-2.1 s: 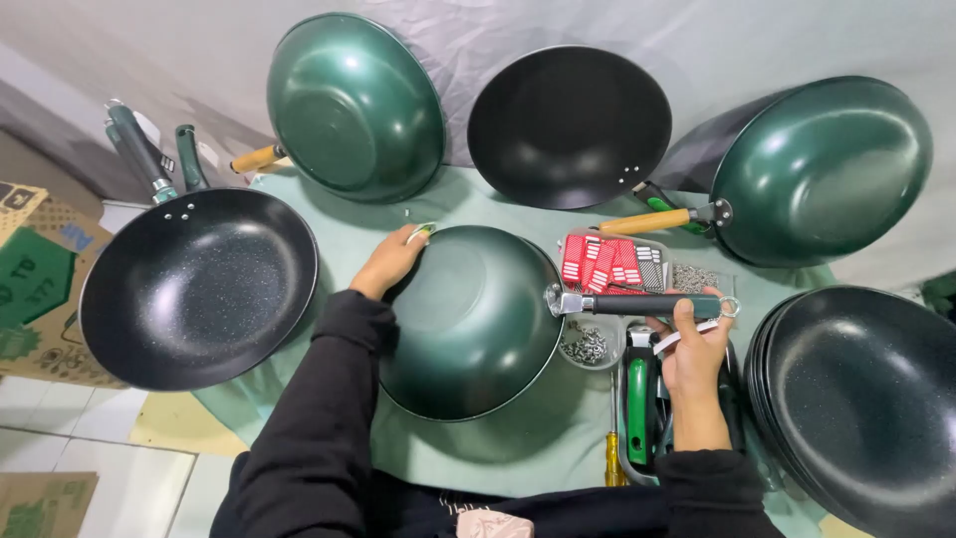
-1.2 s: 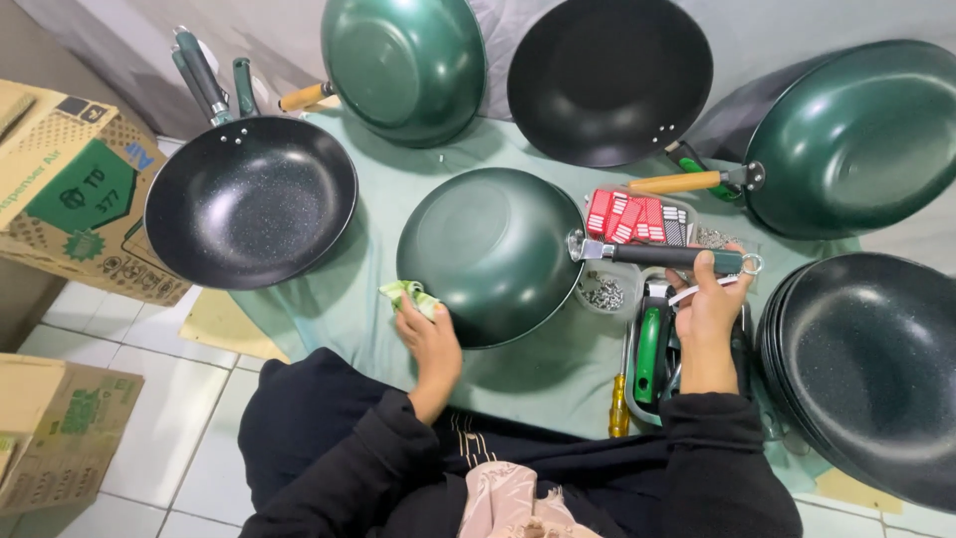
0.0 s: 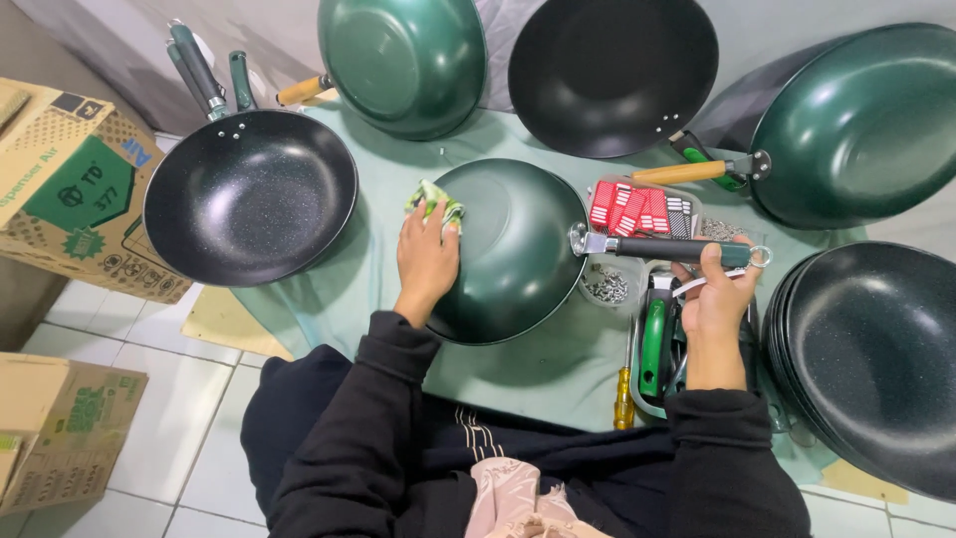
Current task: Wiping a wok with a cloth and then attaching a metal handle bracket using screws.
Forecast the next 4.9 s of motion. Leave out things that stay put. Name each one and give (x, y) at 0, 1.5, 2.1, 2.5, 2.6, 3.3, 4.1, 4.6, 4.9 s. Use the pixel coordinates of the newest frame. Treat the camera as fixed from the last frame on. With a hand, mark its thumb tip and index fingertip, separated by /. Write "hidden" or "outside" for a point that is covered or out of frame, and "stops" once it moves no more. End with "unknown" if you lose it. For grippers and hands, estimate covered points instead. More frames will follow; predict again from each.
green patterned cloth: (435, 205) (489, 163) (405, 235) (495, 233) (513, 226) (439, 189) (510, 271) (574, 193) (576, 188)
left hand: (454, 230)/(445, 204) (494, 163)/(490, 159) (418, 242)/(402, 238) (513, 278)/(508, 232) (526, 269)/(528, 225) (453, 212)/(444, 188) (526, 320)/(530, 278) (573, 227)/(581, 210) (573, 188)/(569, 186)

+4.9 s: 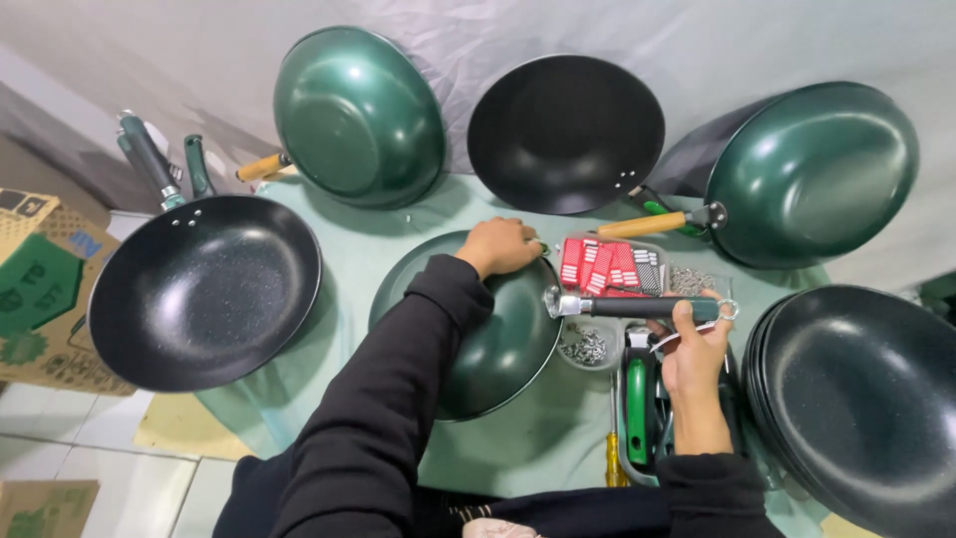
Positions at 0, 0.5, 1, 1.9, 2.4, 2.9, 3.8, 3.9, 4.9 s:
green wok with black interior and dark handle: (472, 326) (468, 326) (464, 322) (463, 316) stops
green patterned cloth: (539, 244) (447, 227) (373, 278) (467, 369) (539, 271) (569, 287) (664, 288) (645, 288) (690, 294)
left hand: (536, 245)/(533, 241) (445, 228)/(443, 230) (373, 285)/(376, 277) (505, 412)/(490, 375) (556, 315)/(561, 285) (582, 333)/(585, 301) (662, 318)/(677, 286) (643, 316)/(657, 285) (688, 322)/(702, 293)
right hand: (686, 301)/(712, 294) (685, 303)/(710, 294) (683, 300)/(711, 292) (687, 294)/(713, 289) (687, 300)/(711, 293) (691, 300)/(705, 292) (751, 318)/(701, 282) (751, 316)/(700, 284) (750, 324)/(708, 294)

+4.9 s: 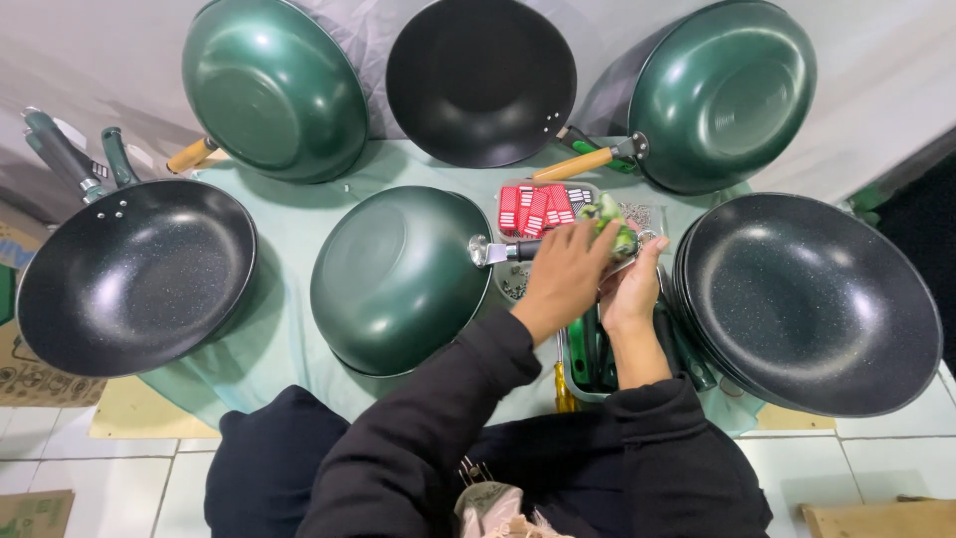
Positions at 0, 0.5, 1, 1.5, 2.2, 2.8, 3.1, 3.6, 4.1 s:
green patterned cloth: (608, 223) (515, 235) (479, 265) (479, 206) (379, 196) (316, 291) (354, 298) (392, 204) (322, 262)
left hand: (609, 249)/(618, 220) (509, 258)/(523, 237) (463, 303)/(488, 278) (487, 227)/(482, 216) (377, 197)/(380, 198) (338, 301)/(314, 299) (403, 341)/(363, 298) (408, 233)/(409, 206) (345, 278)/(323, 259)
right hand: (669, 247)/(634, 226) (612, 241)/(632, 229) (618, 242)/(637, 230) stops

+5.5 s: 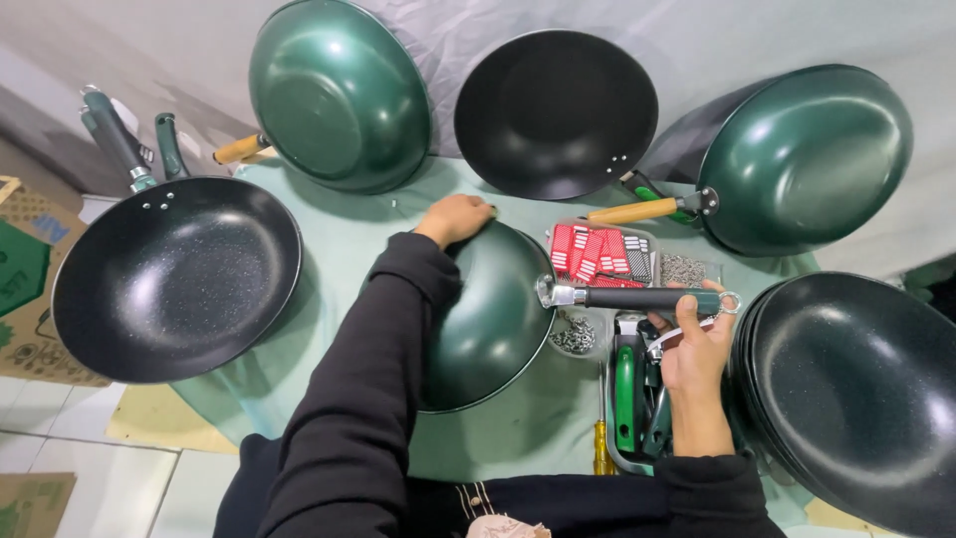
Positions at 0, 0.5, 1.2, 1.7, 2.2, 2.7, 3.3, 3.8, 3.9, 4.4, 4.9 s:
green patterned cloth: hidden (386, 239) (393, 322) (486, 232) (399, 234) (401, 303) (518, 236) (420, 214) (394, 229) (351, 304) (388, 363)
left hand: (488, 208)/(486, 213) (382, 241)/(382, 247) (435, 371)/(402, 319) (489, 270)/(502, 234) (410, 265)/(407, 237) (421, 355)/(417, 306) (517, 272)/(529, 255) (420, 220)/(423, 215) (395, 232)/(400, 228) (355, 307)/(348, 310) (443, 391)/(384, 365)

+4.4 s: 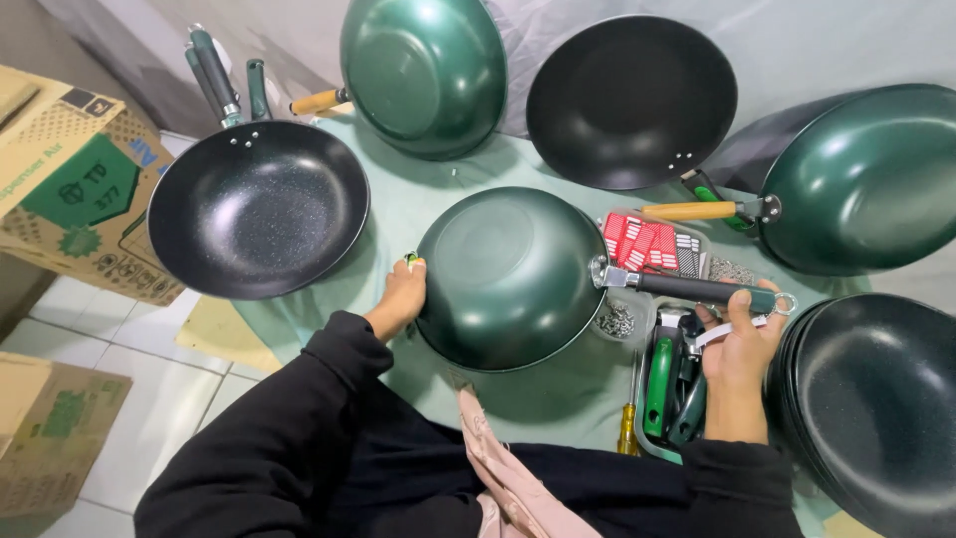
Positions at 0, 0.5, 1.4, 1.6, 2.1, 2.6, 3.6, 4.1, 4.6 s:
green patterned cloth: (412, 262) (444, 321) (571, 199) (530, 183) (425, 231) (492, 282) (460, 228) (450, 208) (425, 275)
left hand: (417, 264)/(407, 267) (490, 355)/(440, 320) (568, 226)/(577, 206) (532, 204)/(536, 187) (436, 250)/(424, 233) (514, 342)/(505, 290) (547, 184)/(543, 189) (447, 214)/(446, 216) (445, 301)/(421, 273)

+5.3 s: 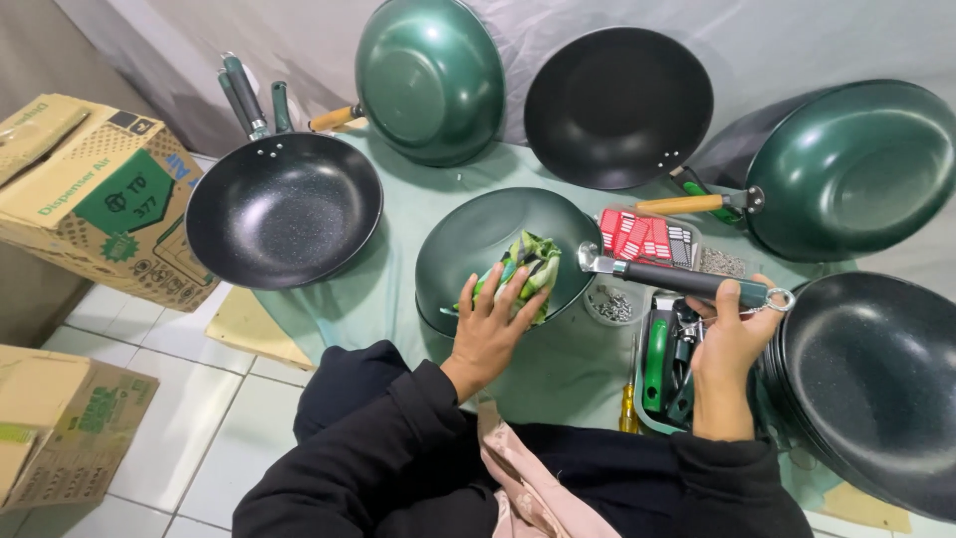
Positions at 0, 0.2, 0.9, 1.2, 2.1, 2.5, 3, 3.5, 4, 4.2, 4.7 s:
green wok with black interior and dark handle: (508, 262) (501, 258) (521, 236) (518, 264) (531, 283) (461, 266) (276, 197) (237, 198) (244, 204) (260, 198) (260, 198)
green patterned cloth: (526, 269) (523, 263) (450, 194) (414, 224) (416, 352) (419, 355) (419, 355) (419, 355) (419, 355) (419, 355) (497, 357)
left hand: (531, 306)/(548, 287) (519, 301)/(539, 276) (432, 230)/(457, 189) (424, 247)/(419, 223) (423, 351)/(436, 341) (425, 367)/(378, 339) (270, 296)/(203, 274) (212, 278)/(162, 255) (224, 289)/(175, 274) (218, 288)/(163, 287) (376, 257)/(371, 216)
right hand: (737, 283)/(767, 281) (735, 287)/(765, 271) (612, 314)/(618, 300) (581, 325)/(589, 328) (624, 333)/(618, 326) (569, 307)/(578, 282) (407, 230)/(415, 216) (349, 220)/(364, 213) (343, 227)/(366, 214) (360, 287)/(371, 265) (500, 363)/(497, 336)

